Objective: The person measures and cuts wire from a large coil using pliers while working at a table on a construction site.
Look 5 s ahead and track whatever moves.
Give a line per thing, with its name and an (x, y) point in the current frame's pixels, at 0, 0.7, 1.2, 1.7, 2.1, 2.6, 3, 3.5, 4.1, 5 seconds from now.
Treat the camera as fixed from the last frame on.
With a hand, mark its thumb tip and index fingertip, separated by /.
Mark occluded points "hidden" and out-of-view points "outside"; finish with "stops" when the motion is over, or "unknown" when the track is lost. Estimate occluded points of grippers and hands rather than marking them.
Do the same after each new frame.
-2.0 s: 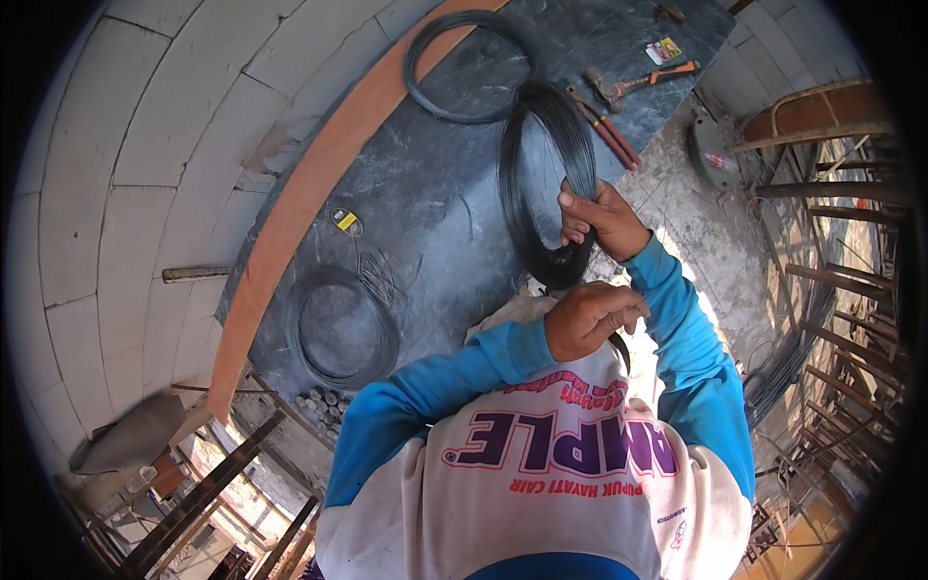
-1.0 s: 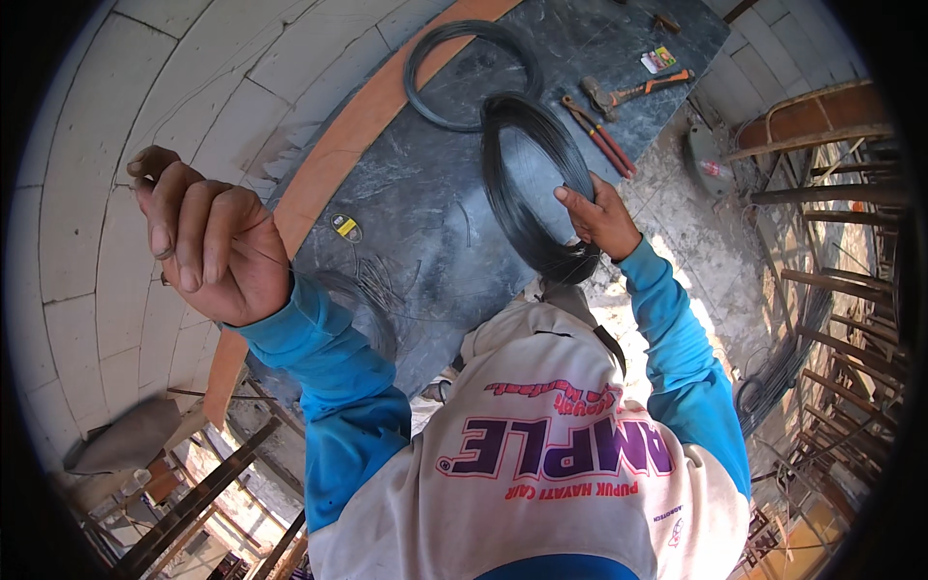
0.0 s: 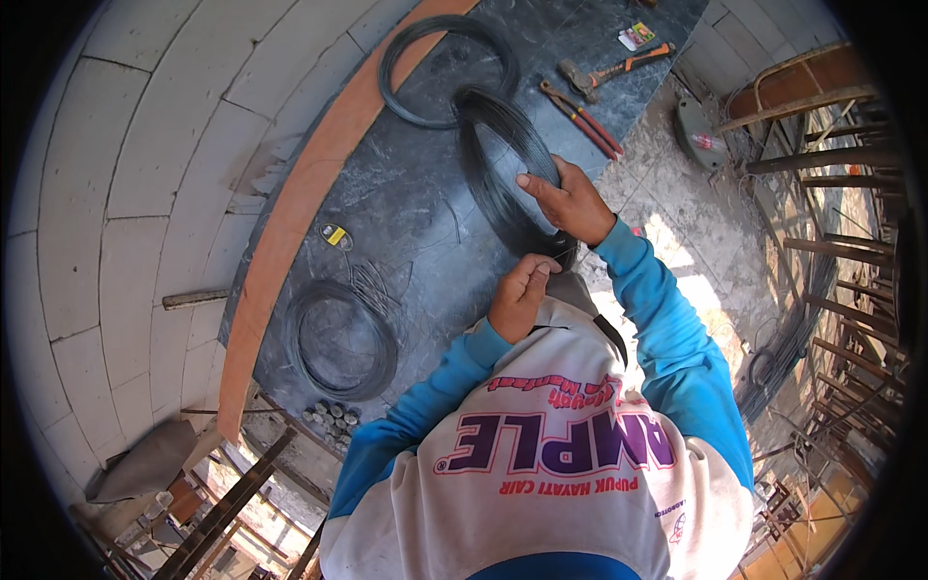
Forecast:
large dark wire coil: (516, 180) (498, 179) (501, 180) (501, 181) (502, 183) (505, 181) (524, 172) (630, 134) (695, 149) (666, 125)
short thin tie wire: (557, 260) (554, 256) (540, 273) (534, 275) (522, 274) (508, 287) hidden hidden hidden hidden
left hand: (544, 271)/(555, 275) (548, 263)/(553, 256) (546, 274)/(538, 276) (538, 276)/(523, 282) (527, 275)/(518, 278) (504, 309)/(498, 308) (456, 321)/(452, 319) (447, 316)/(440, 317) (459, 269)/(459, 276) (485, 152)/(482, 153)
right hand: (518, 181)/(523, 183) (506, 207)/(502, 180) (499, 190)/(491, 175) (499, 186)/(488, 174) (499, 191)/(492, 166) (505, 191)/(497, 171) (554, 163)/(535, 147) (669, 106)/(640, 78) (742, 114)/(713, 107) (787, 179)/(759, 166)

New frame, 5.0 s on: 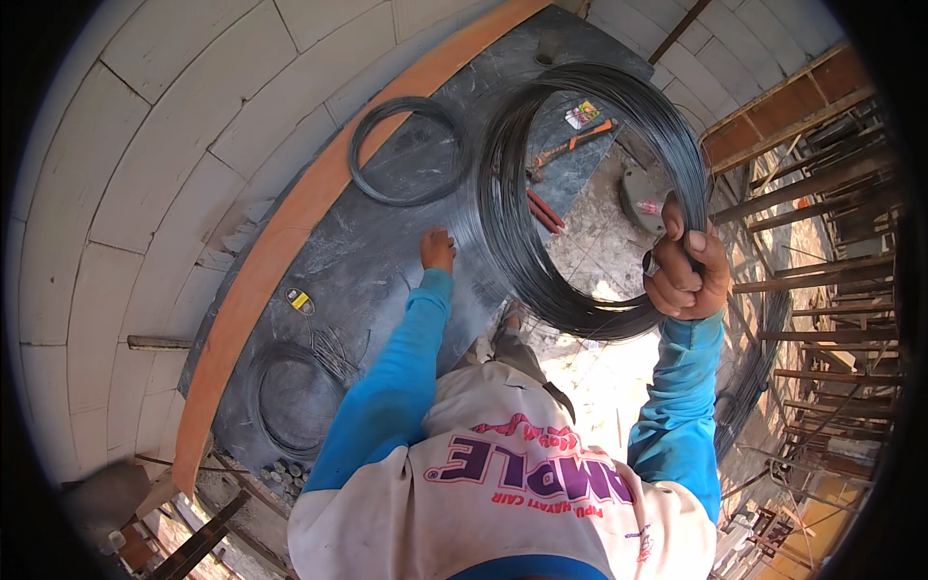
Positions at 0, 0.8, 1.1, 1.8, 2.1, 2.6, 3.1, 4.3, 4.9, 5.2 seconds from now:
large dark wire coil: (592, 202) (594, 184) (596, 189) (508, 259) (488, 280) (516, 284) (495, 292) (483, 293) (482, 300) (481, 305)
left hand: (441, 228)/(438, 229) (514, 333)/(524, 317) (526, 350)/(534, 341) (351, 189)/(346, 142) (551, 230)/(567, 242) (429, 290)/(465, 262) (439, 272)/(434, 281) (435, 315)/(438, 318) (397, 270)/(421, 275) (493, 248)/(478, 212)
right hand: (697, 231)/(673, 224) (651, 152)/(627, 146) (640, 149)/(619, 153) (584, 255)/(575, 275) (529, 314)/(523, 308) (552, 249)/(541, 265) (522, 216)/(519, 231) (517, 248)/(522, 243) (510, 256)/(513, 254) (495, 259)/(500, 254)

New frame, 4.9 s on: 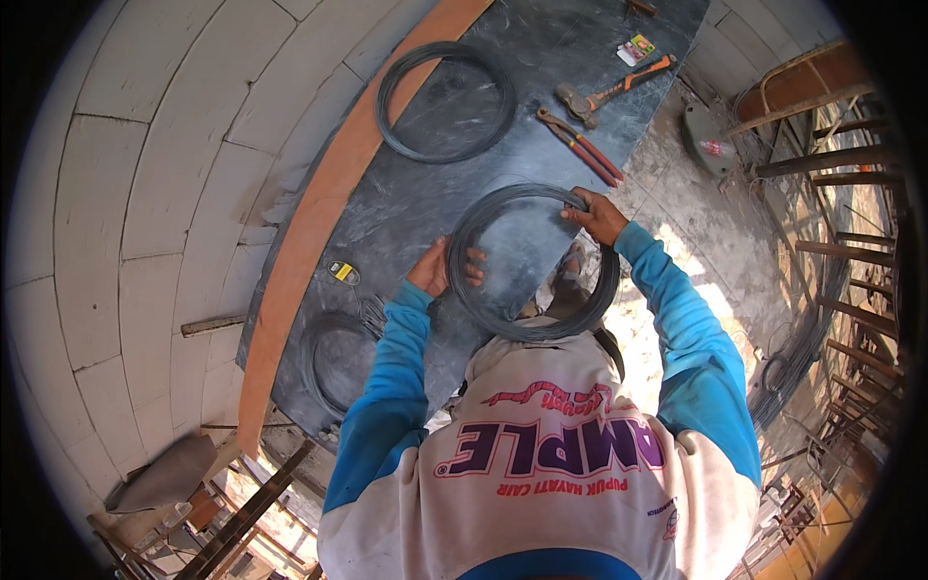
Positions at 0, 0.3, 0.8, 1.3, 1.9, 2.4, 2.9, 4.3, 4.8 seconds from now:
large dark wire coil: (532, 262) (531, 267) (530, 271) (529, 259) (504, 233) (504, 226) (501, 226) (530, 229) (542, 224)
left hand: (439, 236)/(467, 235) (540, 211)/(521, 170) (520, 205)/(506, 213) (504, 197)/(491, 209) (526, 261)/(519, 210) (508, 204)/(486, 187) (495, 212)/(485, 225) (580, 230)/(553, 210) (596, 233)/(577, 204)
right hand: (561, 215)/(565, 211) (545, 217)/(550, 211) (544, 226)/(550, 221) (538, 211)/(553, 205) (527, 223)/(526, 199) (509, 201)/(516, 178) (524, 196)/(527, 175) (578, 177)/(606, 181) (604, 178)/(623, 183)

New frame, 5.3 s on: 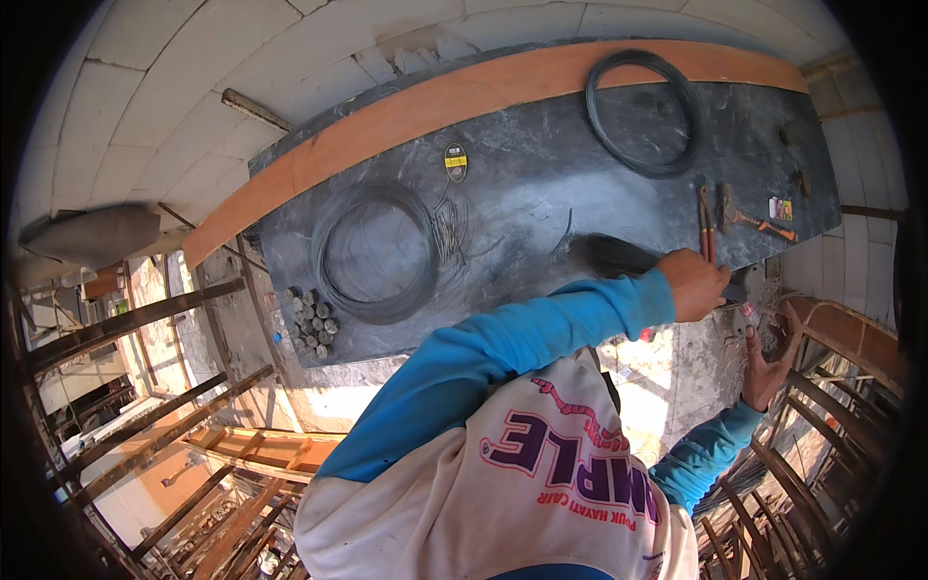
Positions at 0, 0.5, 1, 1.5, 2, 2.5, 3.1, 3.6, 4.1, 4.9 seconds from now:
large dark wire coil: (655, 268) (659, 273) (661, 269) (683, 272) (696, 284) (693, 281) (685, 273) stops
short thin tie wire: hidden hidden hidden (656, 321) (671, 325) (665, 330) (700, 356) (705, 374) (671, 340) (647, 315)
left hand: (716, 308)/(712, 274) (721, 320)/(723, 293) (719, 296)/(708, 270) (717, 285)/(703, 260) (708, 278)/(693, 253) (704, 272)/(685, 245) (689, 249)/(665, 228) (701, 247)/(679, 220) (702, 247)/(677, 219) (705, 253)/(698, 228)
right hand: (753, 327)/(781, 310) (528, 266)/(530, 249) (537, 264)/(542, 243) (663, 327)/(654, 320) (670, 323)/(682, 314) (664, 328)/(668, 334) (709, 358)/(699, 358) (711, 375)/(690, 385) (669, 344)/(651, 349) (650, 325)/(629, 321)

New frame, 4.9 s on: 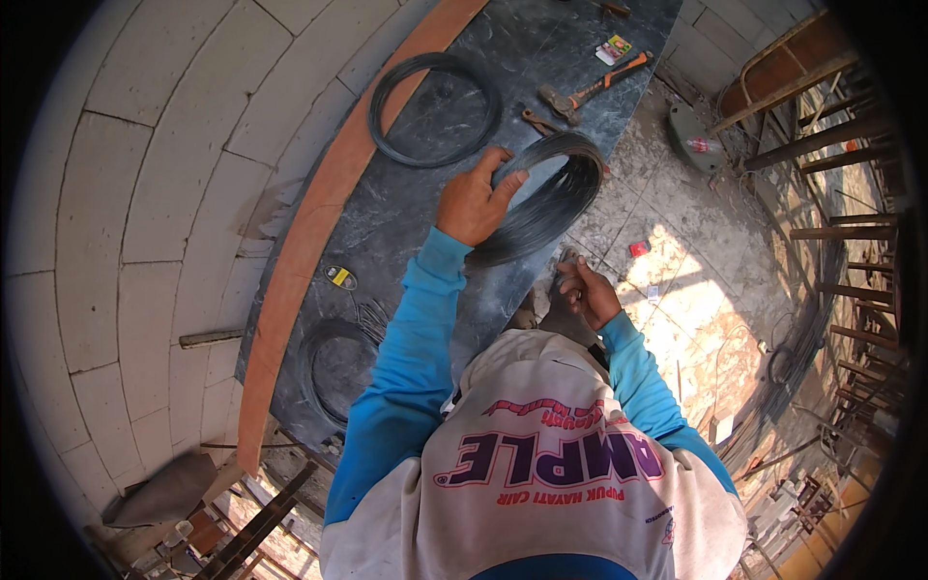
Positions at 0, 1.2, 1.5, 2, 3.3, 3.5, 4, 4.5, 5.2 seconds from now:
short thin tie wire: (571, 252) (548, 219) (537, 202) (555, 183) (552, 179) (549, 176) (574, 157) (606, 146) (567, 156)
left hand: (524, 174)/(508, 161) (529, 170)/(514, 157) (544, 169)/(525, 156) (543, 175)/(524, 159) stops
right hand: (581, 258)/(562, 271) (555, 227)/(558, 218) (541, 213)/(536, 200) (557, 186)/(568, 169) (562, 190)/(560, 181) (558, 196)/(560, 175) (586, 164)/(588, 153) (626, 145)/(629, 137) (585, 158)/(581, 149)

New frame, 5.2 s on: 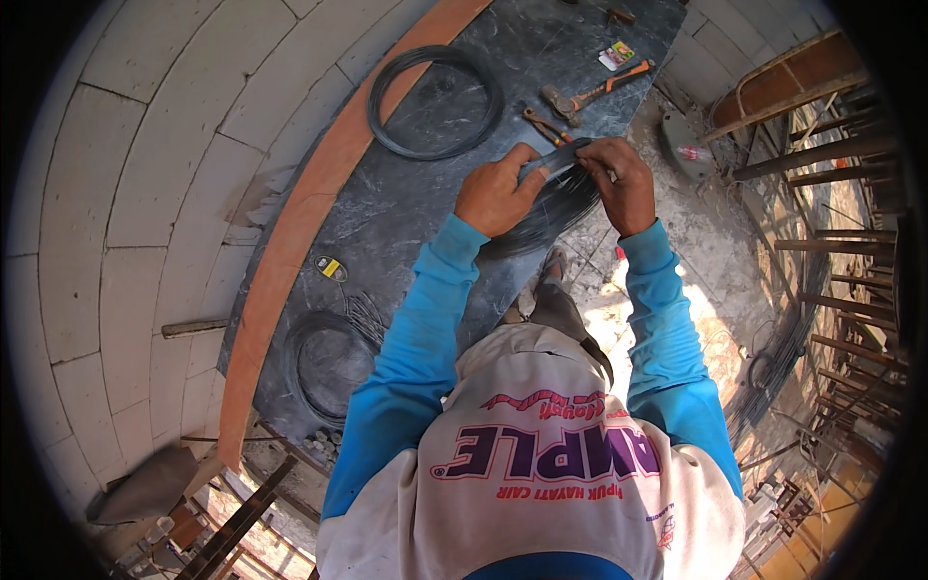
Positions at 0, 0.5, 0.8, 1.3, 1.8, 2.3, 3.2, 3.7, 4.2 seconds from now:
large dark wire coil: (539, 197) (542, 198) (540, 196) (543, 200) (529, 204) (521, 218) (534, 205) (560, 211) (554, 204)
short thin tie wire: (571, 157) (554, 173) (552, 166) (576, 169) (560, 188) (580, 182) (568, 185) (553, 195) (529, 192)
left hand: (543, 174)/(534, 162) (547, 173)/(534, 163) (544, 166)/(532, 159) (568, 168)/(558, 157) (561, 179)/(549, 169) (571, 187)/(561, 173) (558, 181)/(546, 177) (550, 192)/(539, 190) (535, 196)/(522, 195)
right hand: (589, 160)/(586, 151) (552, 207)/(562, 178) (557, 202)/(560, 171) (586, 181)/(585, 179) (574, 197)/(576, 183) (592, 184)/(579, 189) (572, 200)/(578, 187) (564, 205)/(556, 202) (608, 140)/(606, 134)

